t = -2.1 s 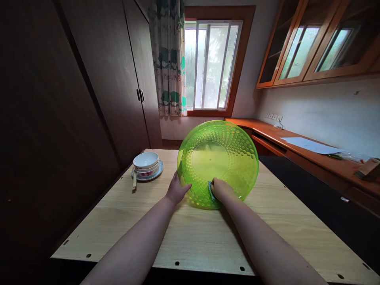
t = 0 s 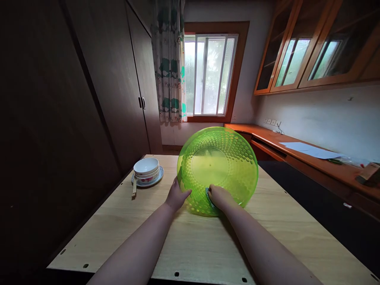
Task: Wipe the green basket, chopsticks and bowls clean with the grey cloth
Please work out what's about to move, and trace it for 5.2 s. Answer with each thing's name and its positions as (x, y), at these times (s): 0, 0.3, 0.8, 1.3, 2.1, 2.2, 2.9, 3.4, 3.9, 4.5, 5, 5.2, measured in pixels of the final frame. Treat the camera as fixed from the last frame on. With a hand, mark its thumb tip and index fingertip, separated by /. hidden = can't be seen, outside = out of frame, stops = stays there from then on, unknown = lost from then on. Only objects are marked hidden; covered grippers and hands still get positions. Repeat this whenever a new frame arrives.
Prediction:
left hand: (189, 189)/(185, 174) (189, 189)/(185, 174) (189, 189)/(185, 173) (194, 191)/(184, 170) (188, 190)/(183, 171) (188, 190)/(183, 171) (188, 190)/(182, 171) (188, 190)/(183, 171) (190, 188)/(182, 169) (198, 198)/(189, 173) (195, 190)/(188, 171) (199, 195)/(190, 176)
right hand: (208, 191)/(210, 192) (212, 190)/(212, 191) (208, 190)/(208, 191) (216, 189)/(215, 190) (217, 189)/(216, 189) (212, 190)/(211, 191) (205, 192)/(205, 193) (206, 193)/(204, 193) (214, 190)/(213, 191) (217, 189)/(216, 191) (210, 189)/(211, 190) (210, 189)/(211, 190)

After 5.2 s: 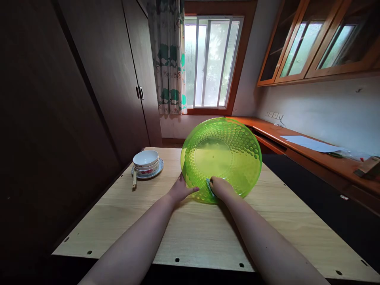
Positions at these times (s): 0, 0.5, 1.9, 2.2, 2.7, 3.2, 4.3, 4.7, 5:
left hand: (199, 188)/(190, 169) (189, 182)/(181, 163) (189, 179)/(181, 161) (196, 185)/(188, 165) (197, 189)/(192, 172) (193, 185)/(188, 168) stops

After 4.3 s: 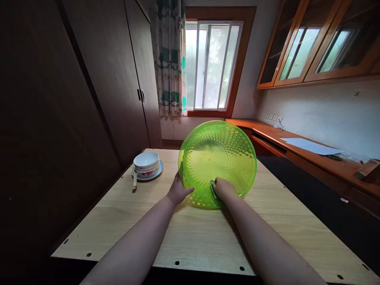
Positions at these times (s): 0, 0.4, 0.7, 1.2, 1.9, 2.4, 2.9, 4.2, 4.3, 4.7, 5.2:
green plastic basket: (217, 165) (217, 164) (217, 164) (217, 164) (219, 164) (218, 165) (219, 165) (221, 165) (222, 166) (225, 169) (229, 171)
grey cloth: (213, 188) (210, 190) (213, 188) (213, 186) (209, 186) (215, 187) (215, 188) (201, 176) (201, 175) (204, 167) (202, 168)
left hand: (193, 187)/(188, 169) (192, 187)/(187, 169) (192, 186)/(187, 168) (191, 186)/(186, 168) (199, 189)/(192, 172) (195, 187)/(188, 168) (193, 186)/(185, 165) (193, 188)/(189, 170) (194, 189)/(190, 170) (196, 192)/(194, 170) (197, 194)/(196, 171)
right hand: (213, 183)/(216, 184) (209, 184)/(212, 185) (213, 184)/(215, 184) (212, 184)/(215, 184) (209, 183)/(211, 184) (215, 183)/(217, 184) (216, 184)/(217, 184) (202, 185)/(197, 181) (202, 184)/(195, 178) (203, 183)/(198, 172) (201, 184)/(196, 173)

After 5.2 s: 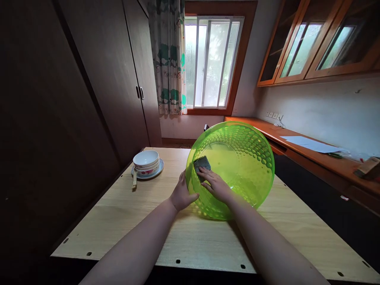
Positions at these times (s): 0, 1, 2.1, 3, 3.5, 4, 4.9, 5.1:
green plastic basket: (230, 169) (214, 162) (235, 176) (224, 170) (222, 167) (224, 169) (211, 166) (205, 164)
grey cloth: (202, 166) (204, 179) (244, 157) (235, 167) (211, 164) (203, 170) (213, 196) (207, 191)
left hand: (197, 193)/(197, 170) (190, 184)/(184, 164) (202, 199)/(196, 168) (199, 194)/(189, 167) (196, 191)/(187, 167) (197, 193)/(190, 169) (181, 178)/(178, 164) (178, 176)/(175, 164)
right hand: (201, 182)/(196, 172) (203, 185)/(200, 185) (226, 162)/(239, 154) (222, 169)/(229, 167) (204, 177)/(208, 164) (200, 183)/(197, 169) (208, 184)/(215, 190) (204, 180)/(209, 186)

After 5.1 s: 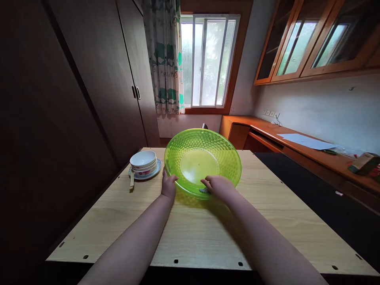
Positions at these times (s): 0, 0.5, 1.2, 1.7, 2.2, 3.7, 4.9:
green plastic basket: (202, 163) (194, 162) stops
grey cloth: (204, 190) (200, 175) (196, 178) (199, 177) (195, 175) (203, 175) (204, 180)
left hand: (176, 176)/(173, 164) (172, 168)/(169, 161) (192, 180)/(195, 171) (194, 180)/(196, 176) (195, 181)/(194, 177) (194, 181)/(194, 177) (192, 183)/(193, 180)
right hand: (202, 179)/(207, 186) (205, 177)/(200, 176) (199, 184)/(192, 174) (201, 177)/(200, 173) (199, 182)/(193, 174) (204, 178)/(201, 173) (209, 180)/(203, 174)

